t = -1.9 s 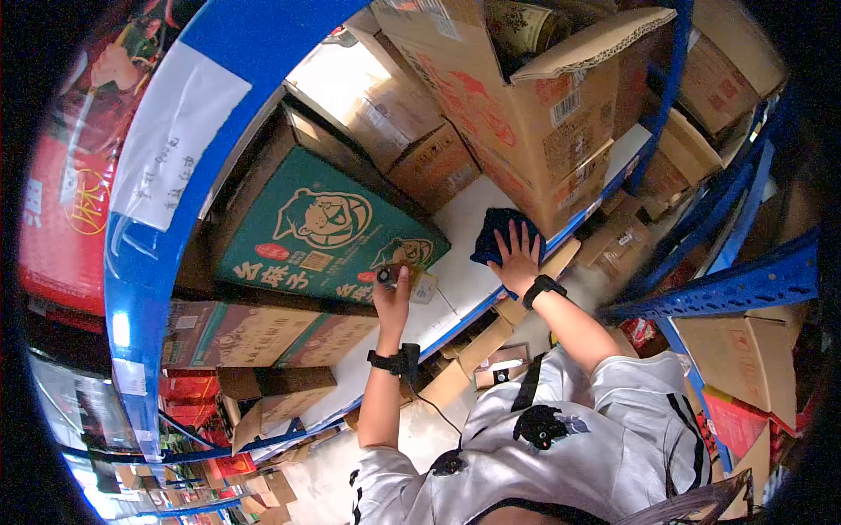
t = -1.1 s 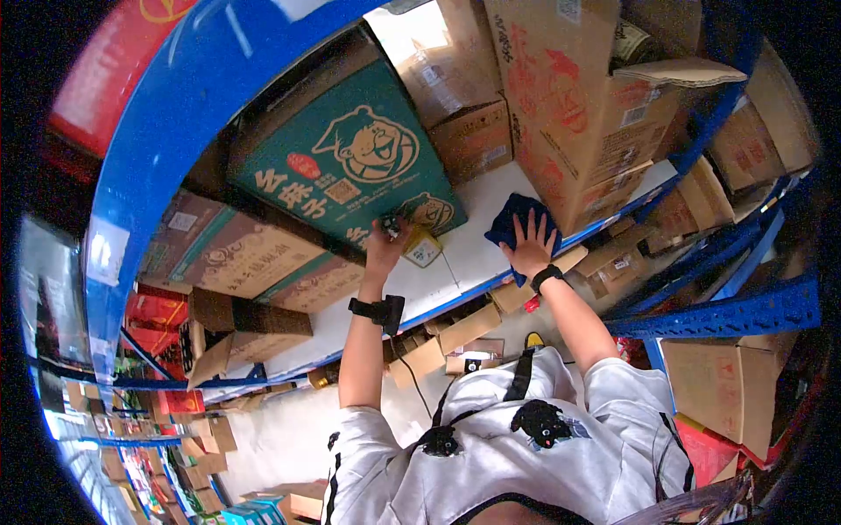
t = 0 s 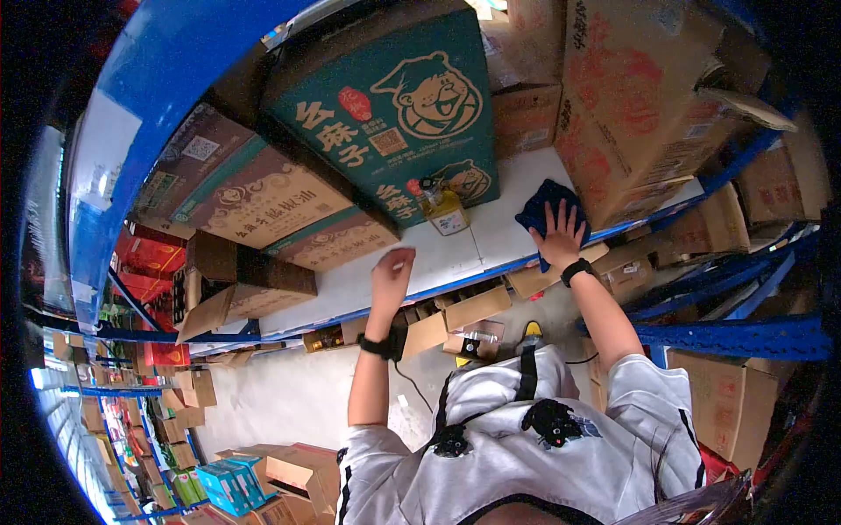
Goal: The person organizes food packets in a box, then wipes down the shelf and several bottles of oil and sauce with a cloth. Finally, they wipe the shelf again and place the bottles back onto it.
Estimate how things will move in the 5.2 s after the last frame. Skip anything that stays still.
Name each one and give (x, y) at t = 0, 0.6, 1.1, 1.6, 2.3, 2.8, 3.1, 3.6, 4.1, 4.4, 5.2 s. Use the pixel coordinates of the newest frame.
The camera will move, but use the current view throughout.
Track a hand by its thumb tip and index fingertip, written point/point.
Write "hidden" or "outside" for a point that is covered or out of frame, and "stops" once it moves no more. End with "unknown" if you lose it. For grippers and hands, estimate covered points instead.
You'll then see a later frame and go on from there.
blue cleaning cloth: (549, 217) (473, 265) (532, 209) (528, 170) (549, 216) (486, 260) (445, 273) (380, 284) (349, 285) (401, 276) (337, 312)
left hand: (412, 258)/(411, 252) (411, 311)/(411, 307) (486, 284)/(484, 262) (481, 283)/(479, 260) (481, 282)/(478, 261) (450, 306)/(438, 288) (426, 323)/(412, 306) (387, 346)/(373, 332) (370, 347)/(359, 333) (387, 334)/(376, 321) (347, 342)/(338, 337)
right hand: (532, 231)/(550, 204) (463, 295)/(463, 264) (512, 224)/(518, 198) (514, 180)/(523, 155) (538, 239)/(542, 210) (490, 294)/(476, 268) (454, 304)/(436, 279) (386, 312)/(371, 285) (355, 306)/(343, 277) (405, 296)/(397, 266) (358, 329)/(328, 317)

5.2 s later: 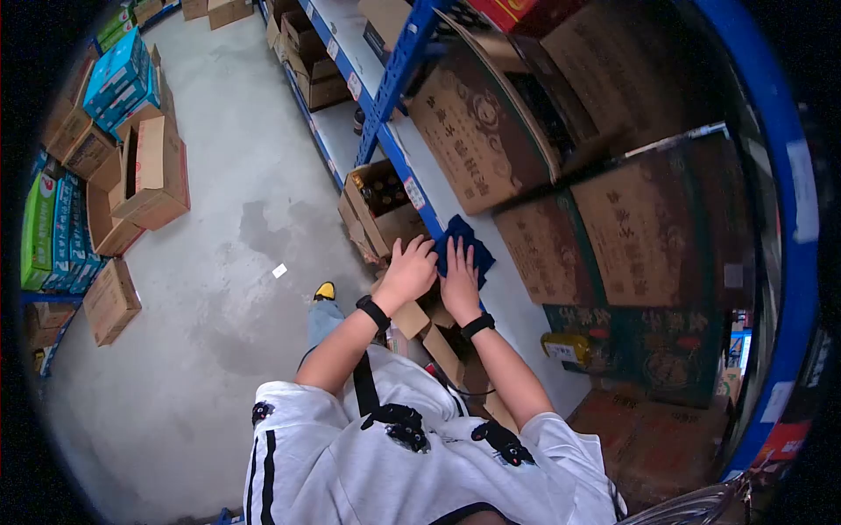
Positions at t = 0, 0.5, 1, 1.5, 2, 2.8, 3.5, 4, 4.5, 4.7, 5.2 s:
blue cleaning cloth: (463, 249) (404, 158) (402, 149) (468, 264) (504, 340) (544, 420) (544, 451) (532, 435) (530, 430) (514, 415) (643, 476)
left hand: (433, 271)/(434, 256) (368, 228)/(368, 215) (361, 238)/(363, 224) (417, 291)/(423, 278) (429, 361)/(439, 350) (452, 384)/(465, 378) (466, 391)/(477, 387) (480, 406)/(490, 401) (474, 404)/(484, 399) (479, 418)/(489, 411) (576, 417)/(596, 411)
right hand: (444, 275)/(455, 238) (391, 187)/(402, 144) (404, 175)/(407, 141) (469, 294)/(468, 261) (502, 365)/(509, 339) (539, 437)/(553, 424) (543, 445)/(547, 449) (532, 426)/(537, 433) (521, 419)/(534, 427) (509, 422)/(526, 414) (636, 484)/(645, 477)

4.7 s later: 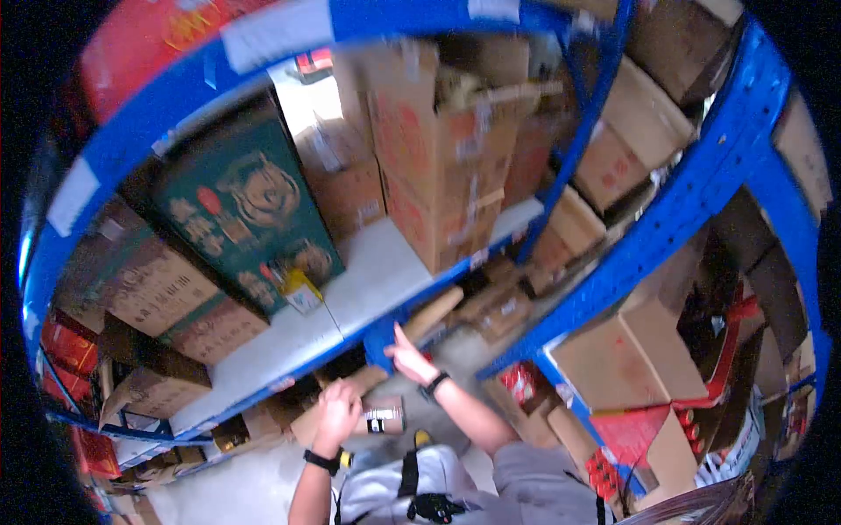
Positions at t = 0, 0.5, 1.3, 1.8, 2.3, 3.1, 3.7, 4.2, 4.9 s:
blue cleaning cloth: (385, 341) (375, 212) outside (86, 133) (430, 18) (144, 98) (123, 152) hidden (115, 189)
left hand: (359, 401)/(355, 388) (259, 374)/(246, 355) unknown
right hand: (388, 350)/(392, 321) (386, 225)/(389, 198) (367, 11)/outside (99, 197)/(70, 156) (393, 47)/(415, 8) (138, 171)/(134, 132) (102, 236)/(111, 195) (60, 348)/(48, 331) (121, 240)/(114, 213)

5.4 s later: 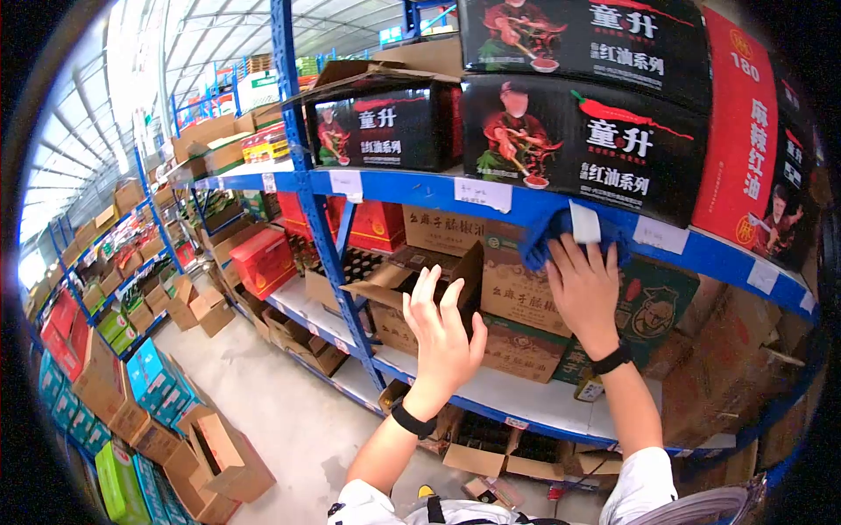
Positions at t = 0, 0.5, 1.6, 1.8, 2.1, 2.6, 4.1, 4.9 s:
blue cleaning cloth: (573, 230) (431, 177) (433, 174) (440, 187) (362, 181) (298, 184) (352, 302) (360, 337)
left hand: (471, 316)/(458, 280) (384, 306)/(365, 276) (336, 299)/(323, 274) (323, 300)/(309, 276) (315, 314)/(302, 291) (287, 298)/(278, 278) (298, 306)/(295, 288) (300, 317)/(297, 301)
right hand: (556, 265)/(559, 243) (421, 217)/(420, 189) (419, 204)/(423, 180) (413, 211)/(427, 192) (353, 207)/(359, 187) (297, 210)/(295, 192) (341, 313)/(348, 313) (353, 352)/(359, 344)

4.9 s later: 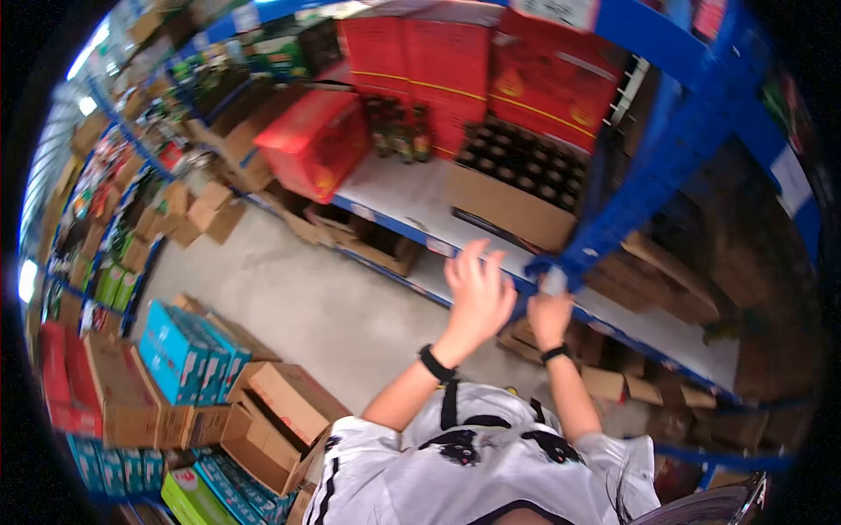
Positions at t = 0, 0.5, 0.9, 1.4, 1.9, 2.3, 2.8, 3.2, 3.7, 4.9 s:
blue cleaning cloth: (548, 277) (579, 267) (558, 295) (585, 275) (561, 312) (524, 318) (571, 210) (568, 253) (542, 269) (564, 310)
left hand: (508, 282)/(502, 253) (496, 294)/(491, 266) (504, 301)/(502, 275) (521, 313)/(523, 288) (518, 322)/(518, 294) (523, 312)/(525, 310) (582, 248)/(581, 235) (567, 283)/(571, 264) (548, 281)/(547, 277) (563, 313)/(561, 303)
right hand: (540, 300)/(546, 286) (558, 285)/(576, 267) (552, 302)/(559, 301) (566, 292)/(574, 287) (564, 332)/(570, 308) (538, 326)/(530, 307) (584, 327)/(575, 315) (591, 345)/(585, 334) (600, 339)/(594, 328) (568, 326)/(557, 315)

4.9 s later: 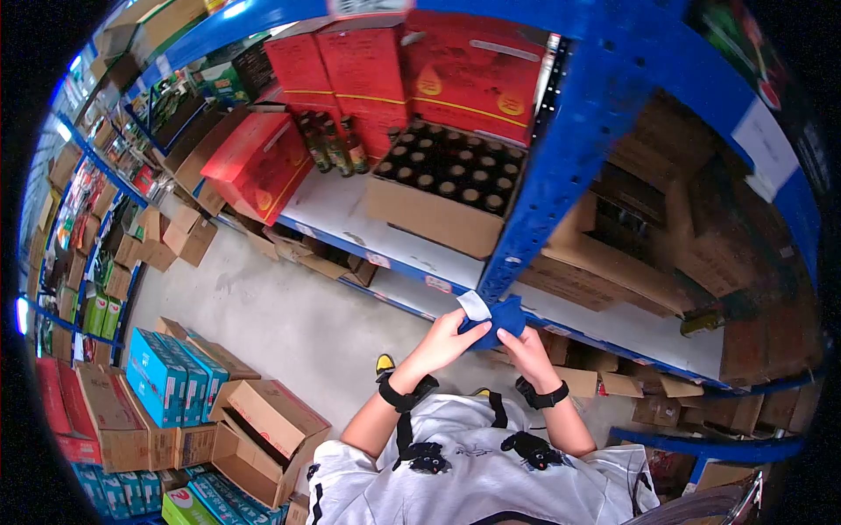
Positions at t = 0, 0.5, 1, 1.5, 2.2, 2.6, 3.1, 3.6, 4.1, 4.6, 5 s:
blue cleaning cloth: (494, 322) (474, 204) (447, 197) (384, 177) (477, 209) (491, 175) (453, 176) (452, 160) (397, 154) (506, 169) (471, 234)
left hand: (489, 327)/(490, 314) (331, 242)/(335, 240) (349, 214)/(353, 209) (348, 219)/(353, 214) (371, 190)/(379, 170) (397, 196)/(406, 170) (395, 201)/(403, 172) (392, 199)/(404, 169) (396, 206)/(402, 178) (413, 175)/(418, 152) (459, 195)/(468, 169)
right hand: (501, 338)/(490, 326) (456, 216)/(465, 209) (427, 202)/(440, 173) (368, 195)/(368, 163) (502, 181)/(515, 182) (479, 180)/(500, 168) (418, 171)/(443, 154) (453, 158)/(469, 159) (387, 167)/(394, 154) (519, 169)/(540, 165) (495, 241)/(509, 223)

